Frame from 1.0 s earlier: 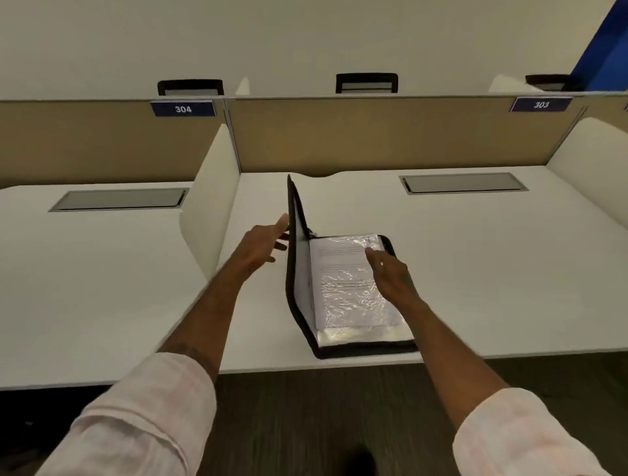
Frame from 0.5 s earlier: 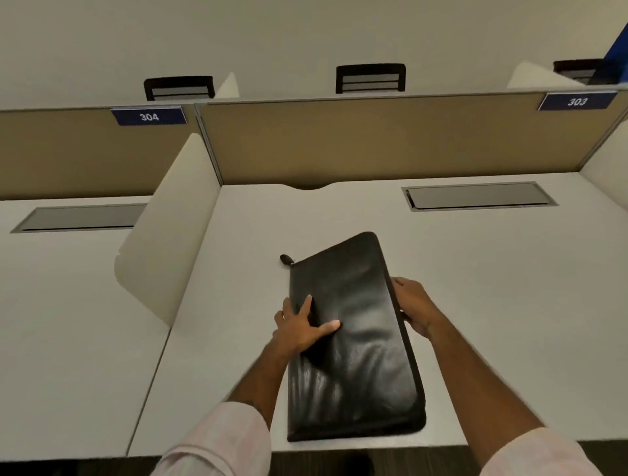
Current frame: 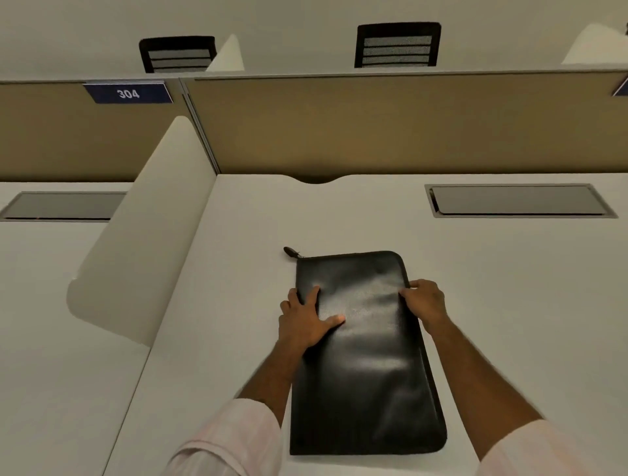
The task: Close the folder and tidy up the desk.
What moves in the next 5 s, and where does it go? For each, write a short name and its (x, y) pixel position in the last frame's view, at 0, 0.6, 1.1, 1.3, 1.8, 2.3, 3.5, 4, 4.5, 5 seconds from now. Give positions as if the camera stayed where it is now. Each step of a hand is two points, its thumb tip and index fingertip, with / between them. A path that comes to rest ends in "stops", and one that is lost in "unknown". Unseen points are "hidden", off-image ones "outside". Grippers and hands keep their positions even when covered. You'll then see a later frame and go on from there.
black zippered document folder: (361, 345) (352, 331) (352, 325) (352, 325) (358, 315) (345, 318) (307, 188) (315, 168) (338, 235) (356, 287)
left hand: (343, 317)/(315, 286) (294, 243)/(293, 261) (295, 243)/(295, 252) (294, 239)/(294, 249) (298, 229)/(299, 234) (272, 233)/(274, 240) (241, 154)/(239, 161) (242, 154)/(238, 169) (274, 178)/(265, 195) (335, 270)/(315, 269)
right hand: (404, 291)/(407, 287) (319, 251)/(308, 249) (303, 253)/(304, 256) (306, 252)/(310, 256) (329, 240)/(334, 237) (378, 244)/(380, 246) (415, 233)/(413, 239) (371, 295)/(366, 292) (448, 251)/(431, 257) (407, 294)/(410, 290)

